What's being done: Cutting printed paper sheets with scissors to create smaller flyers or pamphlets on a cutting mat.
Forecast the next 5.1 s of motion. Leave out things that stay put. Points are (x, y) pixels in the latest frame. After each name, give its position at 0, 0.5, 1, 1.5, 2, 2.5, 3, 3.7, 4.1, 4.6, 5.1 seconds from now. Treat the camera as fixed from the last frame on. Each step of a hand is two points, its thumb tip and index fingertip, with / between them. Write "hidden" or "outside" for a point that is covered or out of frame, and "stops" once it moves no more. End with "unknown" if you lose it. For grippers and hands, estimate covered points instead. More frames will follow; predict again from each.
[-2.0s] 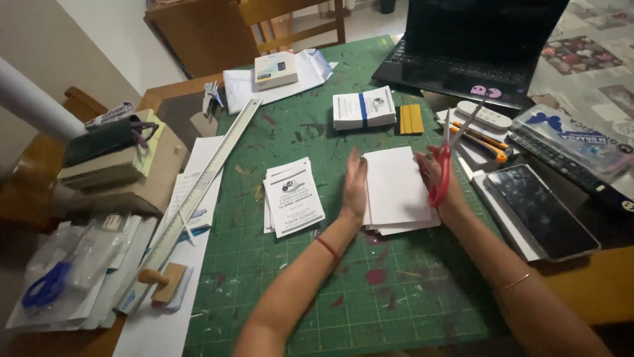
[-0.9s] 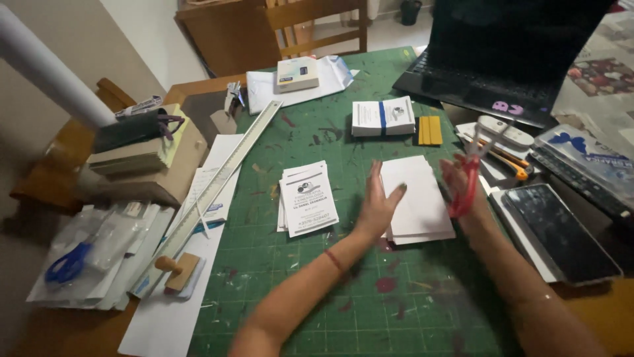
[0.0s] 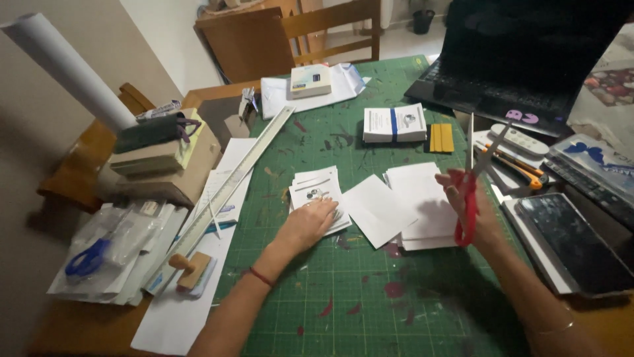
red-handled scissors: (470, 180) (464, 185) (464, 184) (437, 210) (447, 215) (438, 207) (587, 168) (608, 133) (589, 124) (452, 197) (503, 173)
small white paper sheet: (378, 210) (378, 210) (378, 210) (378, 210) (380, 209) (381, 208) (382, 207) (386, 192) (430, 194) (436, 204) (436, 204)
folded printed flyer sheet: (320, 202) (320, 202) (319, 161) (377, 196) (403, 210) (404, 205) (511, 168) (529, 177) (511, 180) (414, 196) (429, 207)
left hand: (334, 217)/(338, 205) (333, 220)/(344, 209) (309, 178)/(319, 167) (370, 158)/(375, 149) (391, 167)/(390, 160) (386, 165)/(382, 157) (403, 218)/(392, 192) (375, 209)/(398, 188) (434, 228)/(445, 214) (458, 228)/(461, 219) (405, 208)/(413, 208)
right hand: (446, 187)/(447, 169) (442, 192)/(445, 174) (438, 191)/(443, 174) (407, 229)/(425, 191) (414, 230)/(430, 199) (419, 223)/(433, 204) (529, 173)/(556, 152) (548, 159)/(554, 149) (510, 171)/(531, 158) (437, 210)/(446, 190) (472, 186)/(475, 166)

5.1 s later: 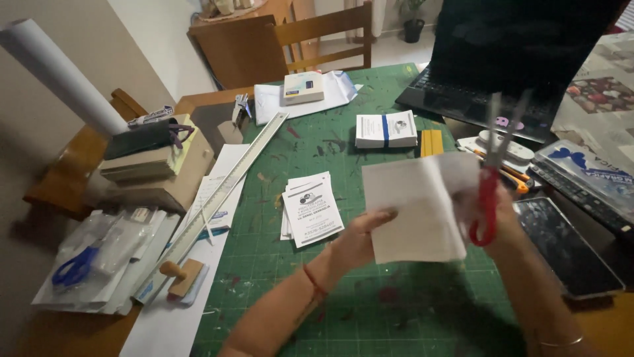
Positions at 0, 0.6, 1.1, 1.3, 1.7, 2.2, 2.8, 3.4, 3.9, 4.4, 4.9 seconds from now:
red-handled scissors: (490, 177) (491, 174) (471, 187) (449, 202) (422, 212) (414, 207) (415, 205) (415, 205) (416, 204) (417, 200) (419, 199)
folded printed flyer sheet: (421, 208) (423, 186) (380, 140) (360, 131) (377, 139) (401, 145) (402, 146) (402, 146) (399, 145) (399, 146) (402, 156)
left hand: (398, 211)/(406, 210) (384, 194)/(384, 187) (342, 158)/(345, 150) (333, 155)/(332, 148) (352, 160)/(349, 156) (362, 167)/(364, 158) (364, 169)/(364, 154) (363, 166)/(364, 151) (362, 165)/(363, 154) (363, 165)/(361, 156) (369, 172)/(366, 161)
right hand: (462, 189)/(464, 170) (460, 186)/(464, 183) (448, 195)/(450, 190) (437, 217)/(431, 218) (416, 229)/(411, 230) (406, 224)/(402, 226) (406, 222)/(402, 224) (407, 221)/(403, 224) (408, 221)/(403, 228) (413, 220)/(407, 224) (412, 217)/(407, 220)

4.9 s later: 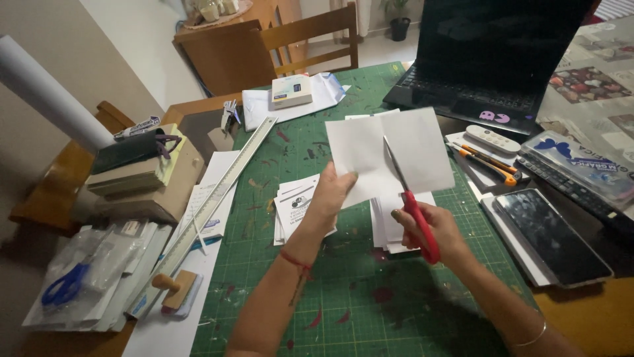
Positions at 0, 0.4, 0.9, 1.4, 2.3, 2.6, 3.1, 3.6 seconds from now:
red-handled scissors: (409, 197) (418, 196) (418, 194) (410, 196) (406, 197) (404, 199) (417, 192) (437, 189)
folded printed flyer sheet: (389, 156) (405, 167) (404, 170) (399, 185) (395, 190) (395, 191) (376, 196) (402, 192)
left hand: (357, 173)/(354, 162) (371, 188)/(368, 173) (372, 189)/(371, 175) (366, 200)/(363, 190) (365, 205)/(362, 194) (363, 207)/(361, 195) (373, 210)/(369, 199) (388, 214)/(364, 179)
right hand: (402, 215)/(399, 219) (401, 210)/(403, 217) (404, 208)/(403, 217) (400, 214)/(398, 216) (401, 218)/(400, 216) (399, 218)/(398, 219) (406, 202)/(408, 215) (430, 207)/(437, 204)

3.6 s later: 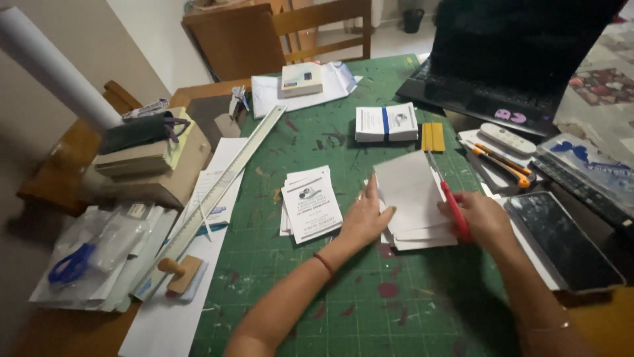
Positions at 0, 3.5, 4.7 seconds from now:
left hand: (395, 212)/(372, 176) (344, 260)/(356, 226) (305, 224)/(314, 206)
right hand: (438, 208)/(445, 206) (439, 185)/(425, 180) (440, 182)/(422, 180)

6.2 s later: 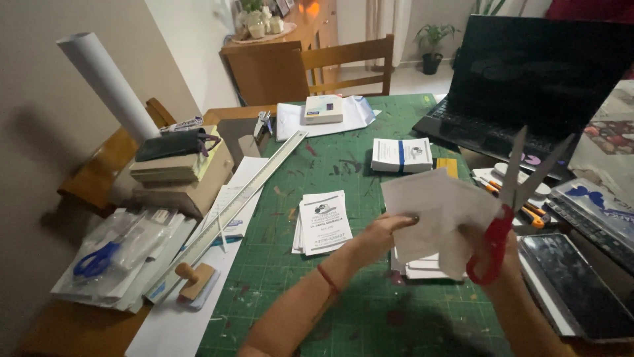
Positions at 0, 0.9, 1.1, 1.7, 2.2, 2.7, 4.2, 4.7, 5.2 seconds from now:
red-handled scissors: (504, 215) (512, 202) (492, 209) (428, 239) (427, 233) (428, 232) (426, 225) (430, 225) (431, 230)
folded printed flyer sheet: (439, 218) (435, 211) (409, 176) (378, 164) (381, 180) (387, 179) (396, 177) (420, 183) (426, 183)
left hand: (414, 223)/(420, 218) (409, 210)/(414, 205) (379, 181)/(381, 181) (360, 172)/(358, 162) (372, 182)/(371, 174) (371, 182)/(371, 173) (372, 183)/(371, 173) (385, 194)/(385, 185) (385, 188)/(387, 182)
right hand: (474, 224)/(471, 204) (482, 213)/(477, 202) (470, 211)/(461, 218) (423, 263)/(412, 257) (415, 254)/(411, 245) (415, 252)/(411, 245) stops

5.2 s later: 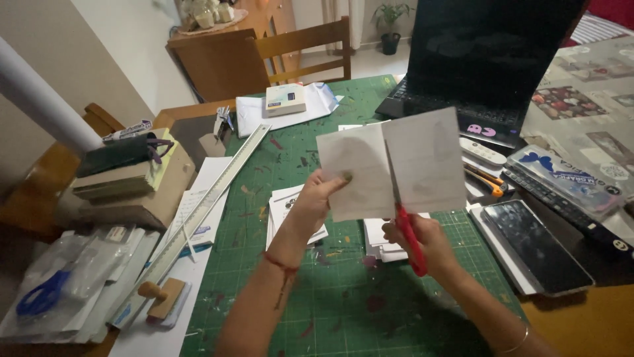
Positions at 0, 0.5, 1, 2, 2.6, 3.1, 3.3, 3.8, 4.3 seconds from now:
folded printed flyer sheet: (391, 167) (355, 170) (386, 164) (369, 173) (388, 180) (389, 182) (388, 183) (397, 187) (395, 191)
left hand: (352, 176)/(353, 169) (346, 173)/(346, 165) (346, 171)/(351, 166) (350, 183)/(349, 183) (356, 192)/(358, 198) (358, 189)/(361, 194) (362, 190)/(365, 192) (363, 196)/(363, 201) (368, 199)/(368, 201)

